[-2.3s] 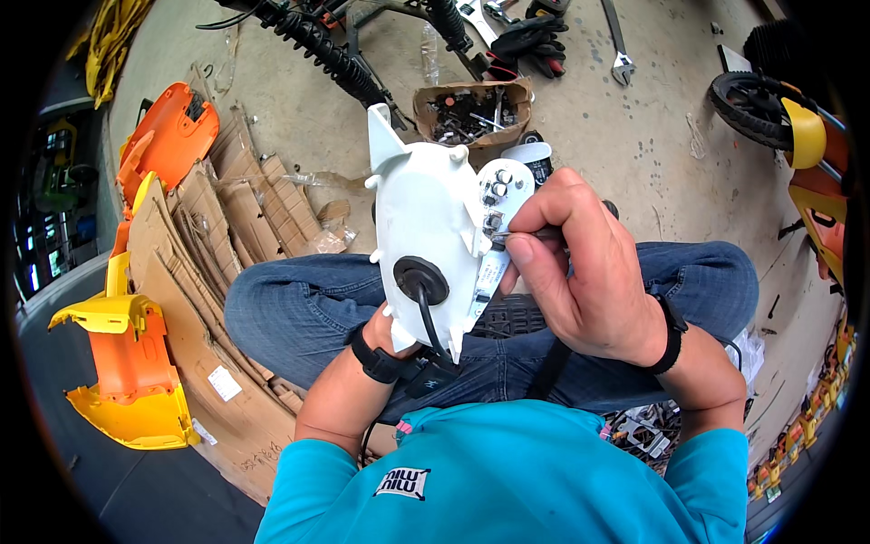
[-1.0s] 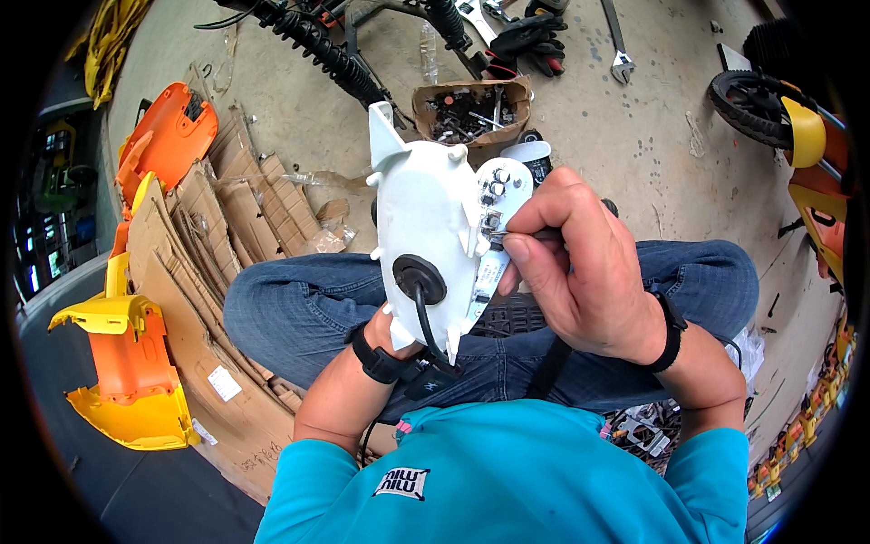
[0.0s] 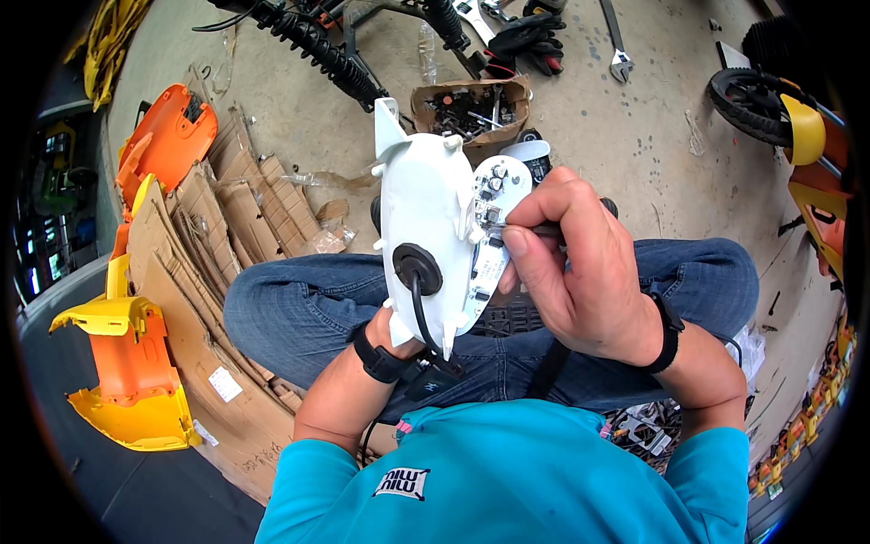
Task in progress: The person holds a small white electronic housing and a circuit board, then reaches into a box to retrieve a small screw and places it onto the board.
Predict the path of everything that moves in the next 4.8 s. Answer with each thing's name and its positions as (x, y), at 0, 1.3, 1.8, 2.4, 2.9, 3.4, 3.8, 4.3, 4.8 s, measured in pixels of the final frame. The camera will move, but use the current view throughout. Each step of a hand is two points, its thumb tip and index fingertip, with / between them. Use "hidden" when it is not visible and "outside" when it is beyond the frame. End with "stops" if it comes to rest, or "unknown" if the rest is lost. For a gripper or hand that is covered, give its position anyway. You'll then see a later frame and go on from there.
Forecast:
white plastic housing with black cable: (426, 231) (432, 227) (428, 226) (401, 219) (403, 222) (384, 228) (382, 227) (371, 223) (376, 222)
white oval circuit board: (489, 237) (494, 237) (490, 236) (472, 227) (473, 230) (463, 239) (461, 238) (451, 230) (455, 231)
small dark screwdriver bit: (523, 228) (527, 229) (531, 230) (519, 203) (519, 206) (518, 230) (518, 229) (523, 214) (529, 212)
left hand: (415, 200)/(496, 213) (514, 285)/(500, 211) (490, 262)/(507, 221) (413, 184)/(487, 266) (412, 187)/(487, 273) (412, 193)/(484, 266) (410, 190)/(465, 300) (401, 185)/(465, 280) (402, 185)/(462, 289)
right hand: (509, 241)/(525, 227) (513, 242)/(529, 229) (520, 241)/(533, 229) (541, 211)/(533, 215) (535, 215)/(529, 216) (535, 235)/(532, 231) (534, 235)/(528, 225) (538, 220)/(503, 214) (541, 220)/(511, 216)

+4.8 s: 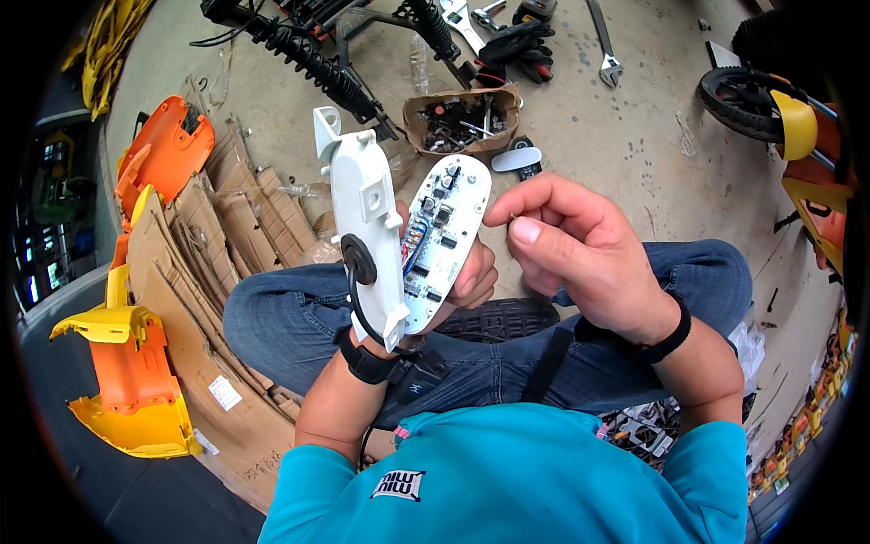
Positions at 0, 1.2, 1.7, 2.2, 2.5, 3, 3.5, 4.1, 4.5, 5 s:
right hand: (523, 225)/(496, 222) (531, 229)/(513, 234) (519, 232)/(496, 227) (522, 228)/(497, 229) (521, 229)/(495, 230) (526, 233)/(509, 236) (518, 238)/(503, 228) (519, 227)/(494, 222) (520, 228)/(498, 224) (523, 232)/(500, 231)

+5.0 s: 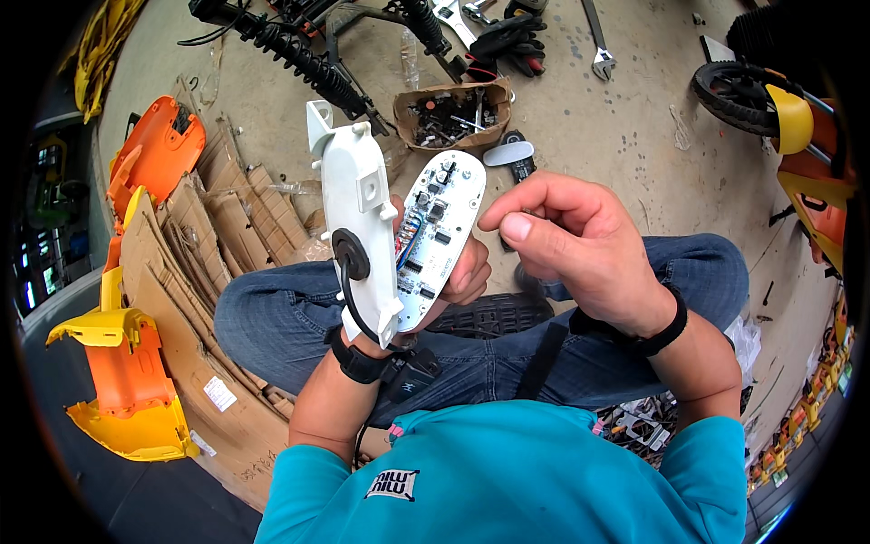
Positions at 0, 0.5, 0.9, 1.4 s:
left hand: (379, 191)/(448, 291) (385, 193)/(455, 262) (387, 196)/(459, 255) (389, 198)/(453, 269)

